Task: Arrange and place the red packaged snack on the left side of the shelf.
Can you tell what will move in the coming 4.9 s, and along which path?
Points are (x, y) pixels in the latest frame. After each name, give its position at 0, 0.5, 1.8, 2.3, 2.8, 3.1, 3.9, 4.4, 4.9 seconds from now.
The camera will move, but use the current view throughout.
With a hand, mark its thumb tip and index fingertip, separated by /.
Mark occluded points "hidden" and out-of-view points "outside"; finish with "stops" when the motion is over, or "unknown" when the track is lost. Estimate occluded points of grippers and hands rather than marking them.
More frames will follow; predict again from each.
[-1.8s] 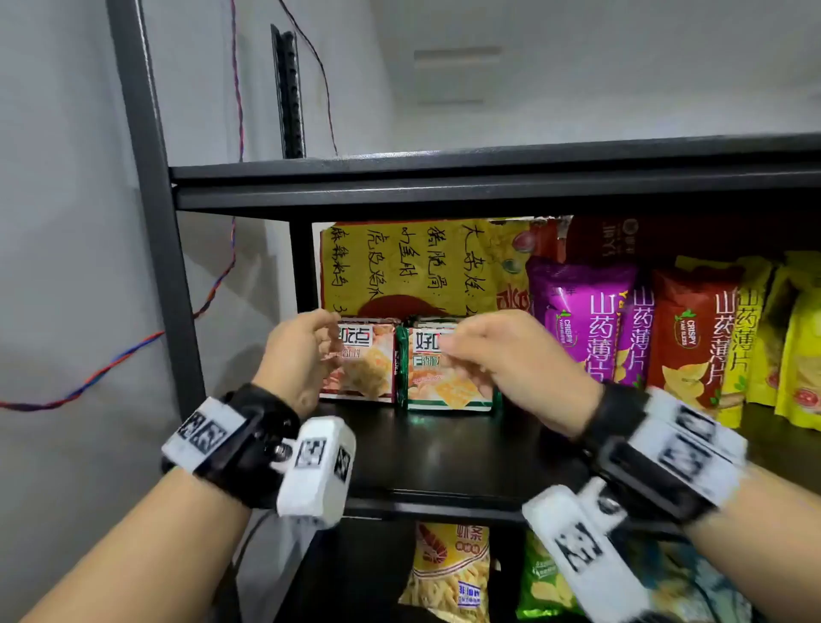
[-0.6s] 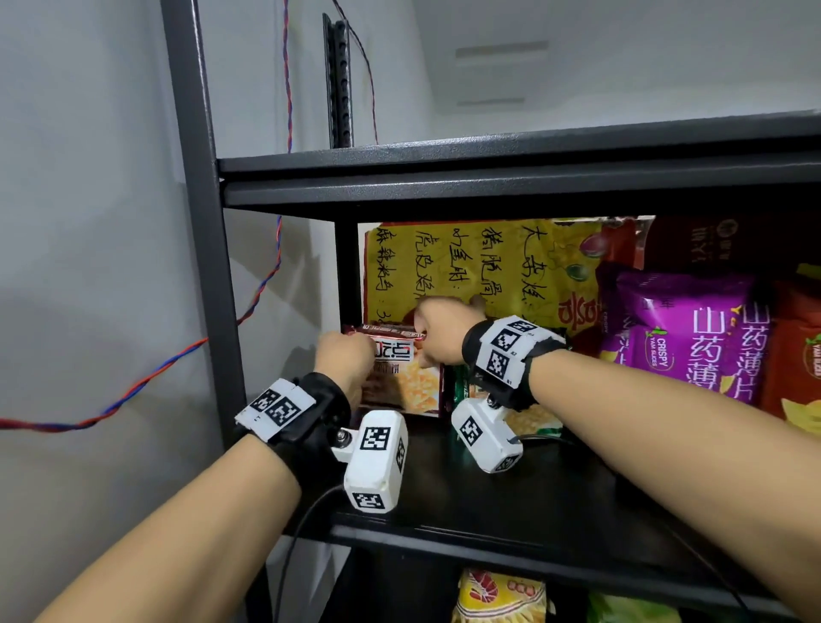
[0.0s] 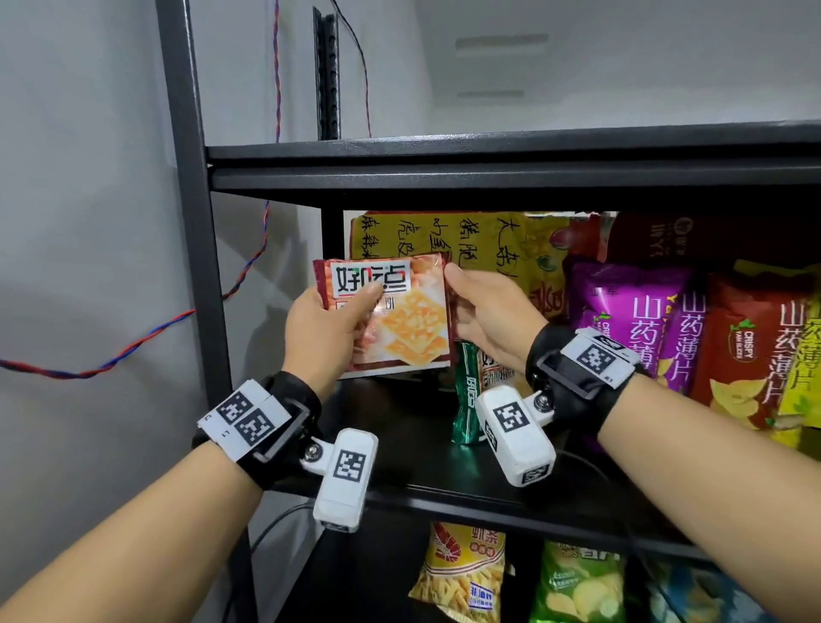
red biscuit packet: (387, 315) (427, 310) (448, 323) (466, 291) (478, 340) (472, 339) (441, 304) (443, 298) (391, 300)
left hand: (373, 282)/(373, 295) (356, 285)/(384, 296) (424, 292)/(415, 274) (433, 299)/(396, 272) (463, 330)/(456, 298) (379, 327)/(439, 326) (412, 333)/(402, 282) (420, 323)/(381, 315) (384, 311)/(377, 284)
right hand: (443, 273)/(432, 286) (491, 268)/(490, 303) (528, 271)/(488, 312) (496, 320)/(484, 299) (506, 302)/(465, 333) (497, 320)/(477, 309) (476, 339)/(501, 273) (462, 344)/(483, 324) (435, 373)/(417, 331)

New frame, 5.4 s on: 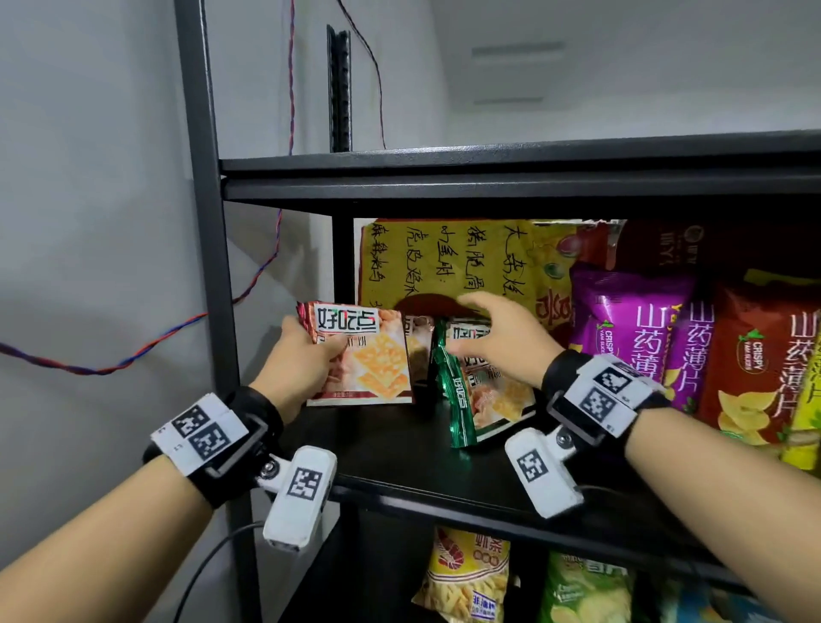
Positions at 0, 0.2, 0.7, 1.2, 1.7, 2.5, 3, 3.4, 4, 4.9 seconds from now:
red biscuit packet: (359, 355) (354, 364) (351, 373) (352, 375) (362, 397) (372, 397) stops
red biscuit packet: (417, 347) (417, 347) (402, 346) (386, 337) (383, 337) (380, 321) (410, 325) (413, 315) (431, 304) (418, 312)
green biscuit packet: (488, 392) (484, 395) (512, 391) stops
left hand: (338, 332)/(324, 327) (337, 345)/(319, 338) (330, 364)/(310, 333) (331, 368)/(315, 357) (340, 391)/(323, 378) (356, 302)/(332, 295) (340, 270)/(364, 295) (326, 282)/(363, 292) (341, 294)/(352, 267) (379, 264)/(385, 277)
right hand: (444, 345)/(456, 297) (443, 400)/(434, 343) (403, 325)/(425, 315) (391, 345)/(410, 328) (392, 322)/(403, 315) (384, 303)/(389, 265) (458, 263)/(442, 307) (481, 273)/(447, 312) (496, 271)/(504, 310) (492, 269)/(435, 288)

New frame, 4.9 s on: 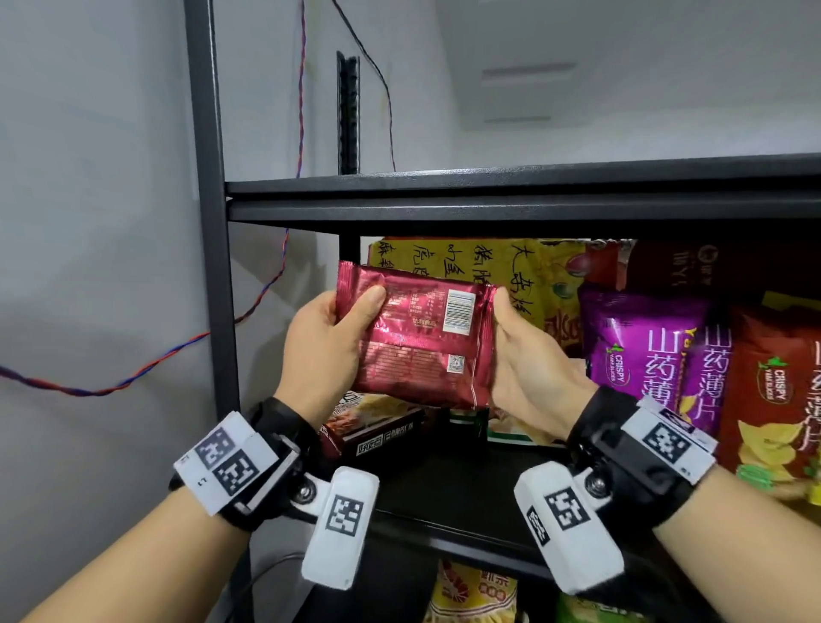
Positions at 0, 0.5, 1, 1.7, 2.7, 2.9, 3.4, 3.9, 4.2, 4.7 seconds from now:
red biscuit packet: (418, 337) (446, 338) (405, 330) (427, 331) (439, 346) (427, 345) (432, 371) (456, 280) (414, 301) (388, 330)
left hand: (380, 286)/(387, 298) (389, 345)/(426, 317) (449, 353)/(417, 303) (408, 349)/(364, 306) (403, 372)/(406, 318) (389, 350)/(392, 322) (386, 338)/(398, 367) (354, 374)/(319, 383) (371, 411)/(337, 409) (385, 423)/(352, 403)
right hand: (496, 291)/(438, 310) (472, 327)/(445, 325) (413, 400)/(410, 310) (435, 370)/(442, 346) (468, 378)/(460, 340) (459, 358)/(463, 354) (459, 345)/(446, 350) (462, 304)/(463, 303) (431, 301)/(433, 304) (408, 328)/(414, 311)

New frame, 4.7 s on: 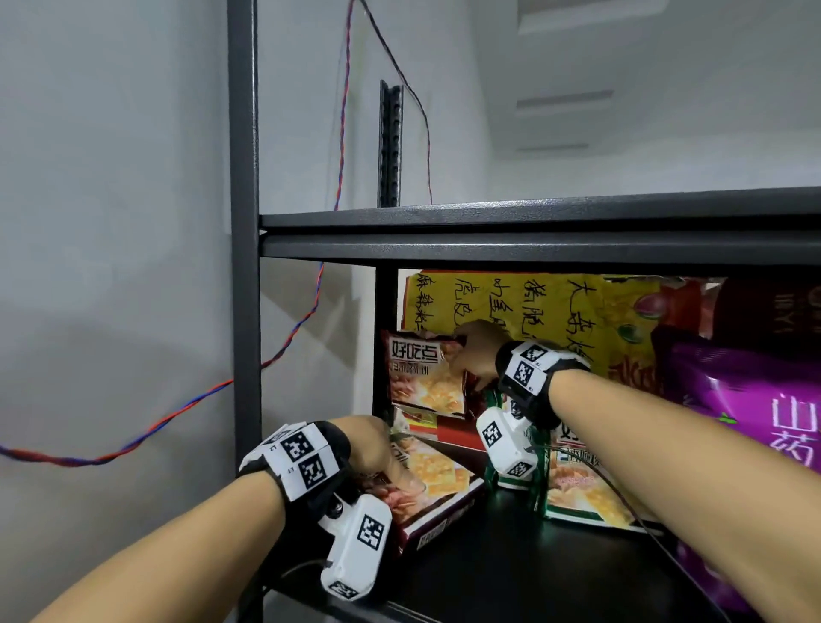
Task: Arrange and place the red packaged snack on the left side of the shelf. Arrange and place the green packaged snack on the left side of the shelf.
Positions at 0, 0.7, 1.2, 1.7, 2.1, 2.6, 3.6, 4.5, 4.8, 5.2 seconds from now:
red biscuit packet: (426, 488) (425, 444) (429, 435) (440, 429) (463, 455) (487, 463) stops
red biscuit packet: (427, 374) (438, 368) (453, 391) (478, 393) hidden hidden hidden hidden hidden hidden
green biscuit packet: (597, 482) (597, 482) (597, 482) (597, 482) (596, 474) (546, 468) (513, 509) (548, 496) (543, 502) (527, 488)
left hand: (425, 488)/(386, 457) (415, 429)/(439, 393) (404, 413)/(441, 388) (425, 405)/(449, 376) (467, 386)/(490, 357) (539, 460)/(514, 423) (439, 463)/(461, 476) (460, 508)/(455, 480) (454, 497)/(461, 488) (451, 475)/(447, 453)
right hand: (450, 373)/(456, 353) (458, 375)/(467, 368) (471, 397)/(471, 401) (472, 361)/(502, 365) (565, 440)/(588, 429) (513, 431)/(506, 392) (585, 476)/(567, 473) (611, 471)/(603, 489) (606, 475)/(583, 464) (603, 478)/(613, 491)

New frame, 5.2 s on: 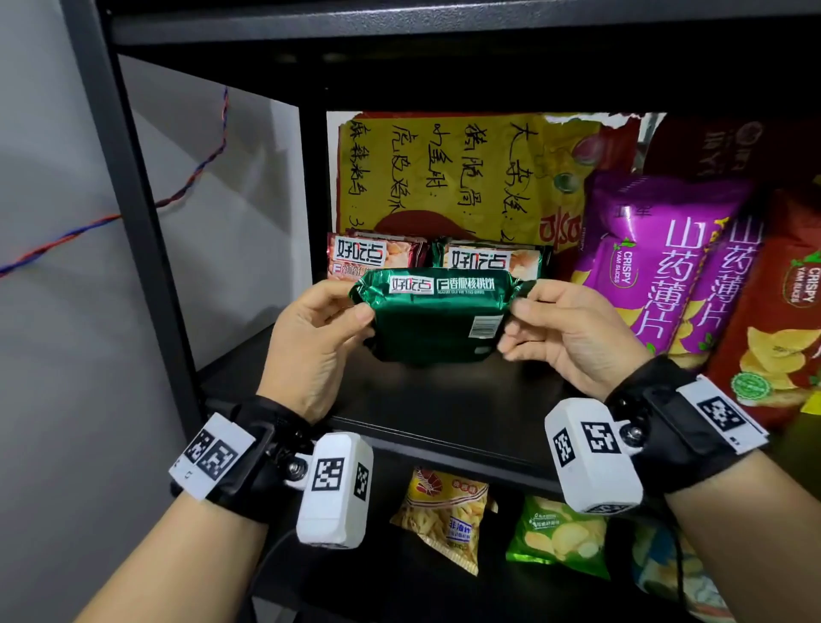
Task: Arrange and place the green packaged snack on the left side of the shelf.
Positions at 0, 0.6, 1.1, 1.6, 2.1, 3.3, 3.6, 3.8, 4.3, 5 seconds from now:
green biscuit packet: (436, 315) (428, 338) (431, 334) (443, 349) (473, 301) (418, 318) (442, 312) (451, 290) (376, 275) (361, 293)
green biscuit packet: (490, 261) (490, 261) (490, 261) (490, 261) (490, 261) (490, 261) (490, 261) (490, 261) (490, 261) (477, 290)
left hand: (369, 310)/(364, 290) (355, 299)/(350, 306) (407, 336)/(399, 301) (409, 363)/(400, 314) (364, 352)/(400, 308) (377, 305)/(396, 288) (379, 299)/(377, 293) (382, 318)/(351, 298) (361, 276)/(369, 258) (339, 290)/(329, 273)
right hand: (507, 304)/(513, 313) (504, 303)/(521, 318) (487, 317)/(509, 343) (479, 325)/(448, 339) (491, 332)/(481, 306) (479, 338)/(461, 328) (479, 344)/(466, 303) (482, 327)/(472, 284) (432, 315)/(414, 267) (475, 302)/(530, 297)

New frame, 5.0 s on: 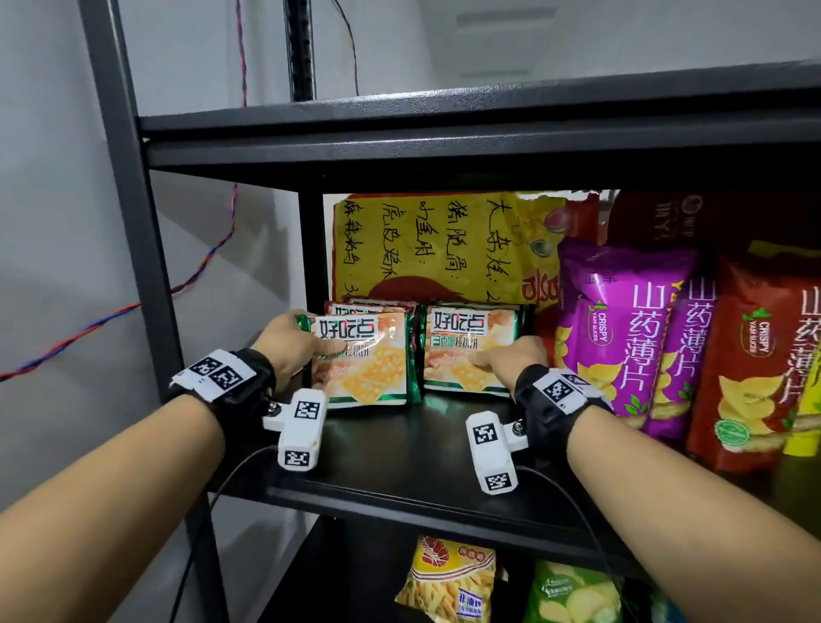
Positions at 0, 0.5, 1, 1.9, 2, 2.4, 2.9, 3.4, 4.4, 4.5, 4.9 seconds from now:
green biscuit packet: (471, 348) (469, 342) (473, 403) (478, 423) (478, 423) (483, 423) (468, 390) (466, 396) (403, 349) (405, 351) (422, 339)
left hand: (339, 354)/(328, 338) (352, 345)/(304, 299) (448, 369)/(438, 362) (408, 385)/(421, 375) (408, 400)/(418, 389) (411, 428)/(431, 410) (383, 373)/(383, 371) (405, 341)/(410, 367) (422, 349)/(408, 315) (392, 348)/(392, 321) (380, 361)/(383, 327)
right hand: (469, 359)/(521, 350) (465, 341)/(496, 339) (487, 405)/(485, 357) (539, 376)/(507, 387) (538, 395)/(510, 396) (540, 427)/(576, 450) (541, 395)/(530, 422) (533, 374)/(507, 388) (452, 422)/(426, 347) (483, 366)/(481, 311) (467, 385)/(487, 311)

